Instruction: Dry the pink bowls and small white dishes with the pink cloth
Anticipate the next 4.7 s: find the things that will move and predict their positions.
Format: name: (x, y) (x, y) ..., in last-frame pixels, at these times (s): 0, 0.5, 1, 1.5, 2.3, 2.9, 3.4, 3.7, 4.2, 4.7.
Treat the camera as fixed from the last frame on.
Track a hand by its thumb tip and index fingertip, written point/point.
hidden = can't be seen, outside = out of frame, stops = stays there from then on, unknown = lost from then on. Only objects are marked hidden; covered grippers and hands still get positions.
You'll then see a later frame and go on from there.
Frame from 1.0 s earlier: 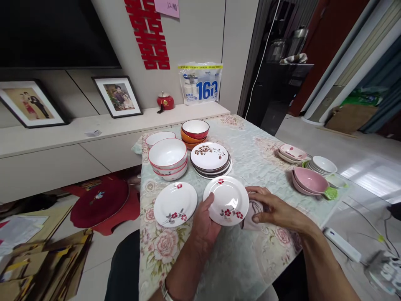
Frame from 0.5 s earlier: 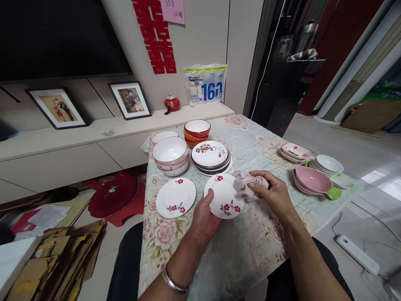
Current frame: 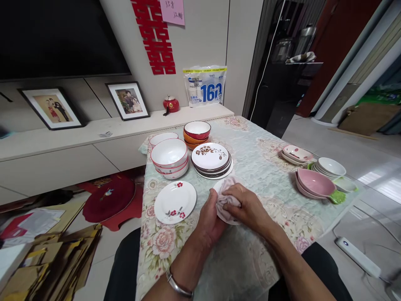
small white dish with red flowers: (228, 201) (230, 208) (230, 206) (229, 204) (230, 208) stops
pink cloth: (227, 201) (225, 199) (223, 203) (220, 205) (234, 196) (233, 195) (223, 197) (238, 192) (234, 194) (234, 191)
left hand: (215, 188)/(229, 186) (215, 189)/(231, 187) (211, 189)/(230, 187) (216, 190)/(225, 189) (218, 192)/(223, 186) (219, 192)/(221, 190) (223, 214)/(225, 192) (222, 208)/(223, 189) (217, 196)/(222, 187) (221, 211)/(225, 189)
right hand: (228, 203)/(223, 195) (226, 199)/(221, 190) (222, 206)/(216, 195) (222, 212)/(216, 204) (235, 193)/(234, 185) (233, 195)/(231, 188) (226, 202)/(220, 194) (240, 193)/(239, 188) (236, 198)/(234, 195) (236, 195)/(234, 192)

